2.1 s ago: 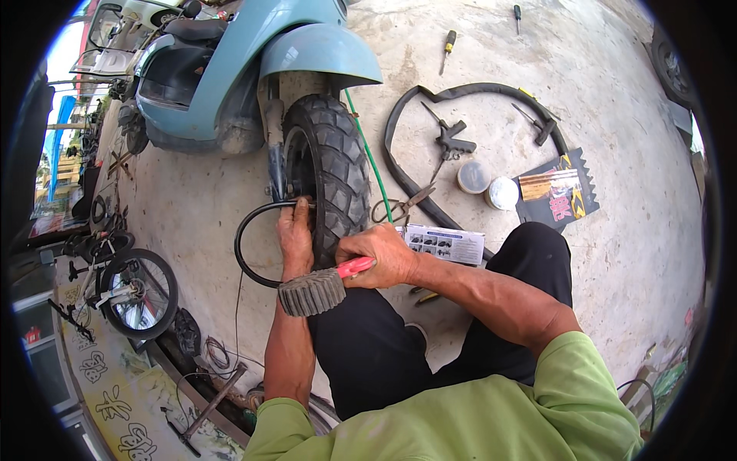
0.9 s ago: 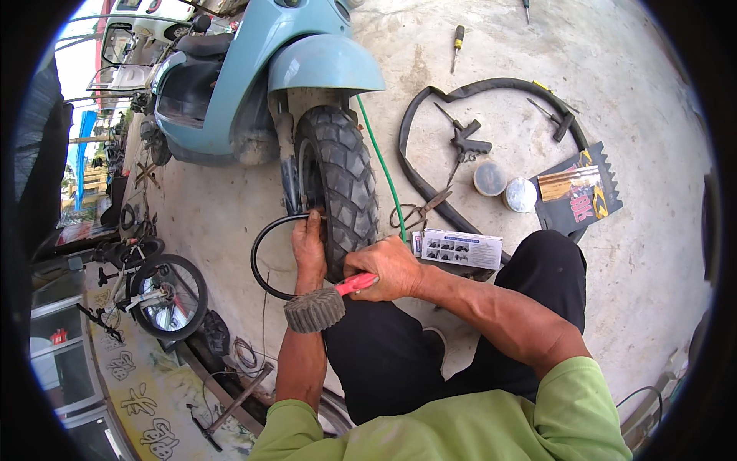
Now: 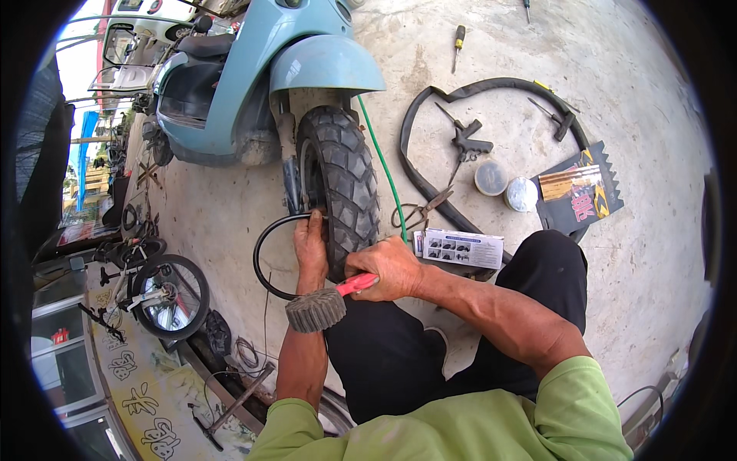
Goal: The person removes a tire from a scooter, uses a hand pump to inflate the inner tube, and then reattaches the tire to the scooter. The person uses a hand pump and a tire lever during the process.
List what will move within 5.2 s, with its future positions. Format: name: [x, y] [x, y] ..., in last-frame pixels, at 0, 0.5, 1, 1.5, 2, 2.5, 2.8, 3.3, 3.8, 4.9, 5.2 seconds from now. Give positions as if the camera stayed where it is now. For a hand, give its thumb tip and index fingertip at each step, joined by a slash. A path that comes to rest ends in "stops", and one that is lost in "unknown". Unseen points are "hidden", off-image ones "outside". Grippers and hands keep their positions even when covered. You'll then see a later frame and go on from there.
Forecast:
red tire inflator with gauge and hose: [349, 286] [349, 286] [351, 286] [351, 286] [352, 285] [352, 284] [354, 284] [373, 286] [520, 100] [546, 141] [548, 139]
left hand: [316, 212]/[324, 212] [316, 211]/[324, 212] [316, 212]/[325, 210] [316, 213]/[323, 207] [315, 211]/[324, 209] [315, 210]/[324, 209] [315, 210]/[324, 209] [251, 218]/[246, 202] [377, 221]/[321, 189] [365, 277]/[316, 247] [364, 280]/[317, 250]
right hand: [354, 291]/[358, 276] [355, 293]/[358, 276] [355, 293]/[358, 277] [356, 292]/[358, 277] [355, 293]/[359, 277] [355, 291]/[360, 276] [356, 291]/[360, 276] [368, 290]/[362, 273] [490, 87]/[487, 85] [562, 138]/[564, 135] [568, 139]/[568, 136]

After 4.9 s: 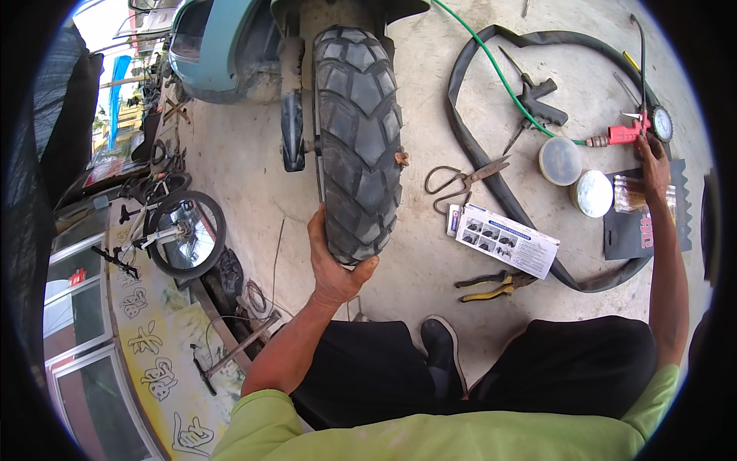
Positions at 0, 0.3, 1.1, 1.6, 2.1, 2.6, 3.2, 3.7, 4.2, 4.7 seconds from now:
scooter front wheel with black treaded tire: [358, 148] [361, 147] [361, 150] [328, 148] [325, 143] [324, 142] [328, 143] stops
left hand: [376, 257]/[318, 209] [374, 260]/[320, 212] [371, 269]/[321, 218] [369, 249]/[297, 187] [376, 194]/[304, 150] [374, 190]/[304, 149] [371, 160]/[304, 128] [373, 146]/[312, 121] [383, 121]/[303, 93] [373, 101]/[314, 72]

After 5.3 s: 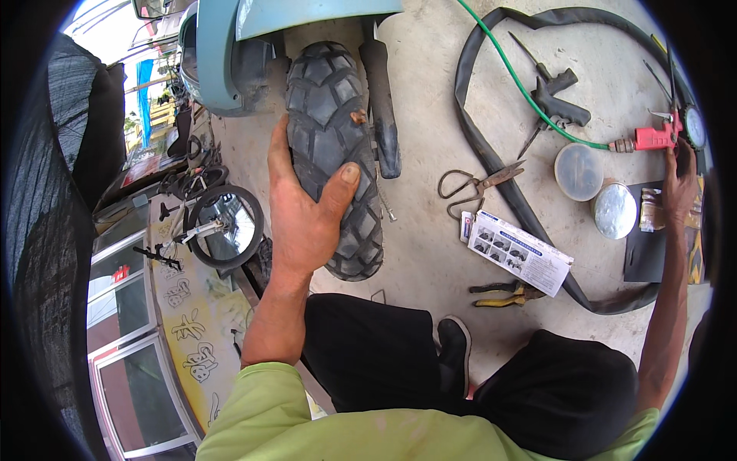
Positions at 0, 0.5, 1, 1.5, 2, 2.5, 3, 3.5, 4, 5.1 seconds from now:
scooter front wheel with black treaded tire: [334, 159] [335, 166] [343, 182] [342, 190] [340, 194] [340, 189] [343, 179] [348, 177] [349, 174] [358, 168]
left hand: [356, 165]/[285, 122] [372, 235]/[296, 173] [340, 255]/[311, 187] [350, 265]/[341, 199] [361, 263]/[338, 197] [367, 267]/[339, 202] [369, 269]/[342, 207] [369, 270]/[342, 210] stops
right hand: [671, 147]/[679, 137] [669, 143]/[675, 133] [686, 144]/[689, 132] [488, 199]/[502, 173] [370, 265]/[403, 241] [375, 258]/[404, 242] [380, 257]/[407, 252] [387, 261]/[408, 252] [392, 262]/[412, 257] [402, 255]/[414, 245]

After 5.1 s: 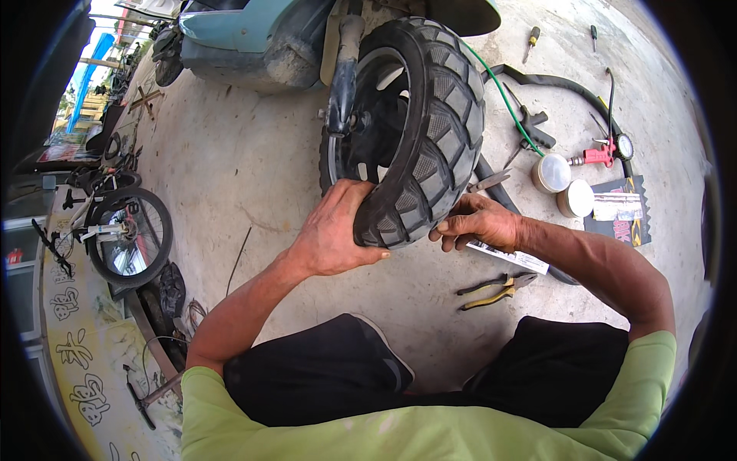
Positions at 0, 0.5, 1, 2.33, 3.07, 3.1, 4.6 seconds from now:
scooter front wheel with black treaded tire: [404, 133] [403, 125] [401, 126] [417, 152] [406, 134] [408, 132] [412, 125]
left hand: [381, 253]/[367, 184] [426, 231]/[384, 158] [431, 221]/[392, 163] [430, 102]/[387, 77] [403, 85]/[377, 73] [405, 87]/[378, 74] [404, 139]/[356, 91]
right hand: [438, 225]/[435, 226] [444, 226]/[438, 220] [453, 186]/[438, 167] [494, 115]/[474, 133] [408, 174]/[399, 194] [406, 176]/[395, 197] [402, 193]/[391, 206]

